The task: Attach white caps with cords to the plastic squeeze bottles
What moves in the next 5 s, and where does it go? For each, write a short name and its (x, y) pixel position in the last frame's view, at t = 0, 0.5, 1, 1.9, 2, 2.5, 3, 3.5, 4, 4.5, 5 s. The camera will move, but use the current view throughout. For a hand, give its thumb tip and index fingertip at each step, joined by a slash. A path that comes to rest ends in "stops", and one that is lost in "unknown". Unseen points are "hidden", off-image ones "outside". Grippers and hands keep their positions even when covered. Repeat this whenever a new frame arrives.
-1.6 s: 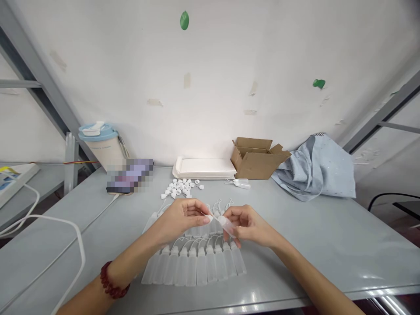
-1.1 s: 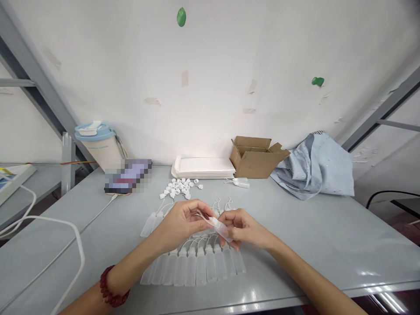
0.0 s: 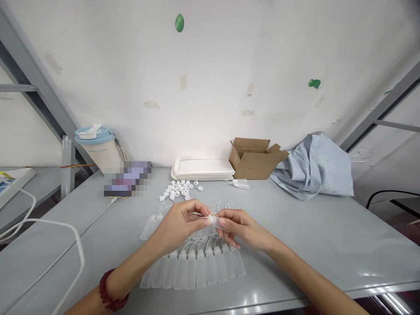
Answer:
translucent plastic squeeze bottle: (221, 223) (220, 228) (221, 224) (220, 225) (220, 226) (220, 214) (220, 217) (219, 217) (222, 221) stops
left hand: (213, 220)/(208, 220) (213, 217)/(210, 222) (210, 221)/(215, 224) (212, 227)/(218, 226) (213, 228)/(217, 227) (212, 214)/(208, 232) (212, 221)/(201, 238) (213, 224)/(206, 235) (214, 221)/(211, 244) (211, 227)/(204, 241) (210, 224)/(206, 232)
right hand: (220, 219)/(217, 231) (219, 219)/(217, 235) (219, 216)/(221, 233) (219, 215)/(224, 233) (219, 216)/(225, 234) (223, 216)/(218, 214) (224, 214)/(222, 221) (225, 211)/(222, 219) (222, 224)/(215, 217) (222, 220)/(218, 219) (220, 216)/(218, 218)

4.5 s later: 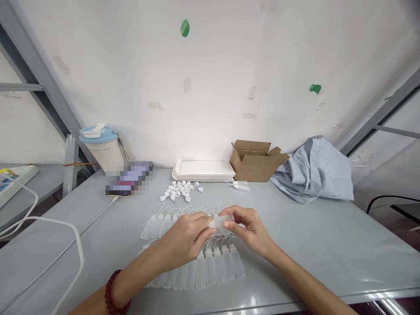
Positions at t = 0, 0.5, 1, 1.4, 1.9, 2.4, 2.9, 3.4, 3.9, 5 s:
translucent plastic squeeze bottle: (222, 221) (221, 221) (234, 196) (244, 188) (244, 189) stops
translucent plastic squeeze bottle: hidden hidden (238, 224) (238, 224) (238, 224) (238, 224) (238, 224) (238, 223) (239, 218) (222, 218)
small white cap: (212, 224) (212, 222) (228, 195) (237, 187) stops
small white cap: hidden hidden hidden hidden hidden hidden hidden (166, 196) (188, 202) (210, 212)
left hand: (211, 227)/(204, 242) (211, 225)/(206, 232) (187, 199)/(190, 199) (157, 199)/(164, 197) (159, 200)/(161, 202) (162, 198)/(164, 203) (160, 200)/(164, 202) (167, 197)/(168, 195) (193, 203)/(193, 207) (212, 213)/(210, 210)
right hand: (223, 220)/(219, 220) (220, 216)/(218, 219) (232, 195)/(231, 193) (242, 190)/(242, 189) (246, 192)/(247, 190) (246, 192)/(246, 189) (234, 212)/(242, 218) (238, 221)/(246, 226) (239, 217)/(245, 221) (221, 221)/(225, 218)

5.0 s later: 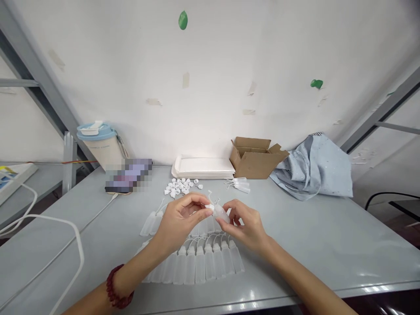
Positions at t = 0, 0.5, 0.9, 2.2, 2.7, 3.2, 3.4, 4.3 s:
left hand: (212, 209)/(210, 207) (213, 209)/(210, 208) (215, 212)/(210, 211) (214, 215)/(216, 219) (214, 217)/(214, 216) (211, 218)/(213, 218) (210, 220)/(213, 218) (213, 213)/(208, 227)

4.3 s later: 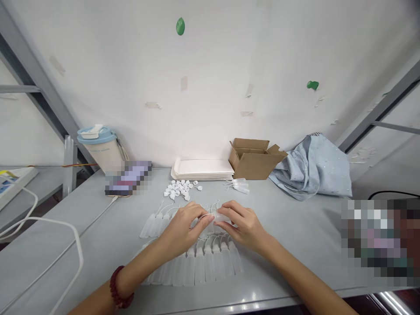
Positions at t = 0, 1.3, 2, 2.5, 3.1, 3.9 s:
translucent plastic squeeze bottle: (222, 218) (229, 220) (221, 221) (223, 218) (223, 217) (236, 194)
small white cap: (211, 216) (217, 218) (215, 220) (216, 215) (216, 216) (229, 192)
left hand: (212, 214)/(207, 228) (215, 221)/(218, 226) (214, 213)/(208, 234) (215, 213)/(209, 233) (214, 214)/(211, 229) (189, 196)/(191, 200)
right hand: (219, 221)/(218, 213) (220, 219)/(220, 229) (218, 224)/(216, 222) (219, 223)/(215, 218) (220, 220)/(215, 220) (233, 198)/(231, 196)

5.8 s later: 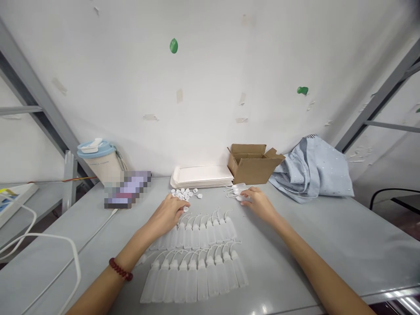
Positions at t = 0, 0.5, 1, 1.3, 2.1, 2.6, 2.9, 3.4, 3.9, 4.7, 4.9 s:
translucent plastic squeeze bottle: (231, 229) (231, 229) (231, 229) (231, 229) (231, 228) (231, 222) (227, 211) (223, 217) (222, 222) stops
small white cap: (186, 209) (186, 209) (188, 207) (195, 213) (198, 215) (202, 218) (207, 221) (207, 218) (211, 223) stops
left hand: (181, 209)/(190, 208) (182, 210)/(188, 210) (186, 210)/(190, 208) (192, 216)/(196, 216) (195, 217)/(200, 217) (200, 220)/(203, 220) (207, 225)/(210, 223) (208, 219)/(211, 219) (213, 221)/(210, 234) (211, 222)/(214, 225) (211, 216)/(212, 232)
right hand: (243, 201)/(240, 197) (244, 200)/(240, 196) (236, 209)/(238, 215) (236, 216)/(245, 223) (234, 224)/(248, 229) (233, 224)/(242, 228) (226, 216)/(234, 217) (222, 220)/(225, 218) (225, 221)/(225, 223) (220, 227)/(222, 223) (222, 224)/(222, 223)

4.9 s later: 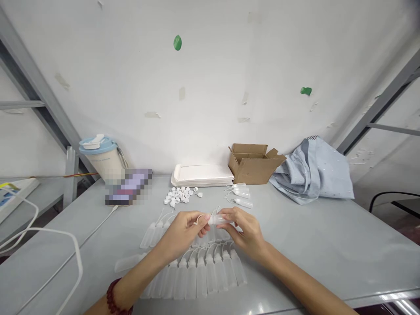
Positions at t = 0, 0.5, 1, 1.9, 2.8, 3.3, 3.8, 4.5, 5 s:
translucent plastic squeeze bottle: (220, 220) (221, 220) (222, 224) (220, 217) (220, 224) (220, 225) (222, 226) (244, 192) (245, 194)
small white cap: (210, 220) (212, 219) (211, 223) (213, 218) (212, 224) (211, 225) (212, 226) (237, 191) (238, 192)
left hand: (212, 215)/(212, 231) (212, 222)/(215, 226) (213, 225)/(211, 237) (217, 225)/(215, 237) (213, 223)/(211, 237) (213, 220)/(203, 242) (210, 228)/(207, 241) (169, 205)/(178, 205) (168, 206)/(175, 206)
right hand: (222, 223)/(222, 221) (219, 223)/(222, 221) (218, 224)/(223, 223) (222, 215)/(225, 217) (218, 220)/(219, 223) (219, 228)/(215, 223) (218, 225)/(217, 227) (245, 190)/(244, 190) (243, 194)/(242, 193)

